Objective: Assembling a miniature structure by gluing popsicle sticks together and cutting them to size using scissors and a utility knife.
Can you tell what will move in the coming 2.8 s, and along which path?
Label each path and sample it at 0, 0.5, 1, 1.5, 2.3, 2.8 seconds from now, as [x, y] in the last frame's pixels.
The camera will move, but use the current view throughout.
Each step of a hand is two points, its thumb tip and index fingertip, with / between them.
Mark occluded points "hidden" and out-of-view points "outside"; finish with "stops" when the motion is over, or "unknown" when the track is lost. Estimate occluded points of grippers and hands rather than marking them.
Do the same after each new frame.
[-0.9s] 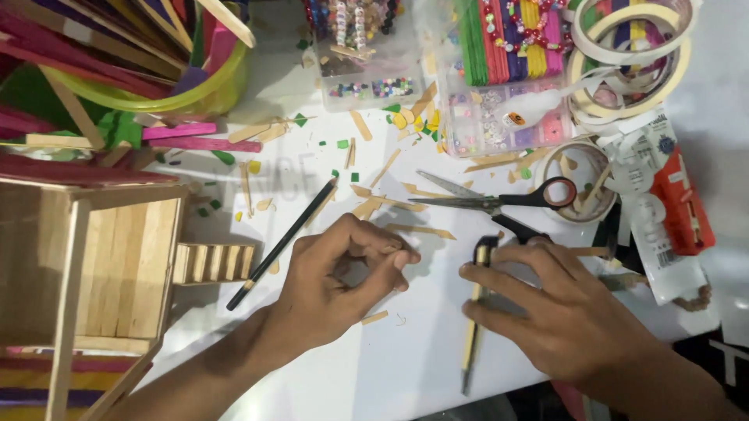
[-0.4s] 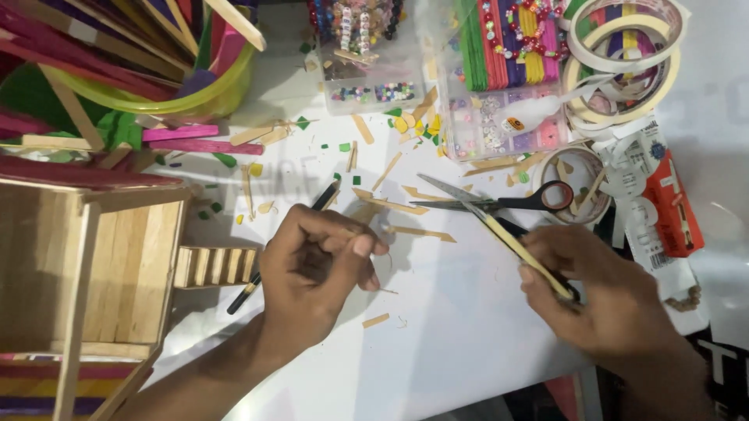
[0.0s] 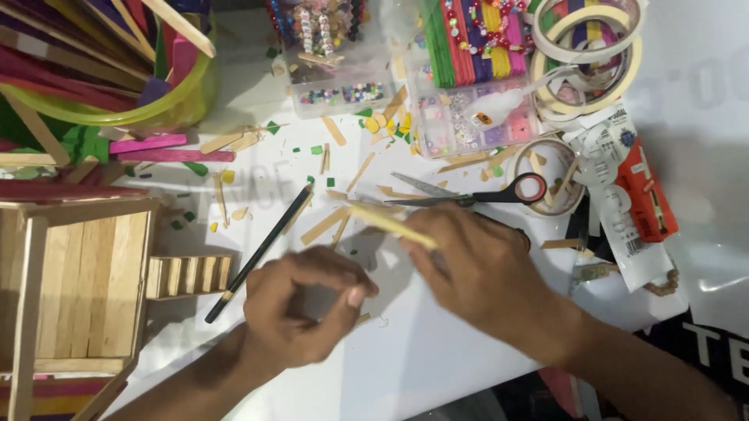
yellow utility knife: [398, 227] [478, 286] stops
left hand: [359, 291]/[345, 288] [359, 301]/[355, 297] [367, 300]/[356, 301] [372, 297]/[361, 301] [384, 275]/[378, 280] [397, 284]/[396, 274]
right hand: [406, 247]/[414, 232] [500, 304]/[506, 297] [579, 188]/[564, 173] [543, 163]/[521, 157] [486, 170]/[472, 163] [497, 176]/[499, 166]

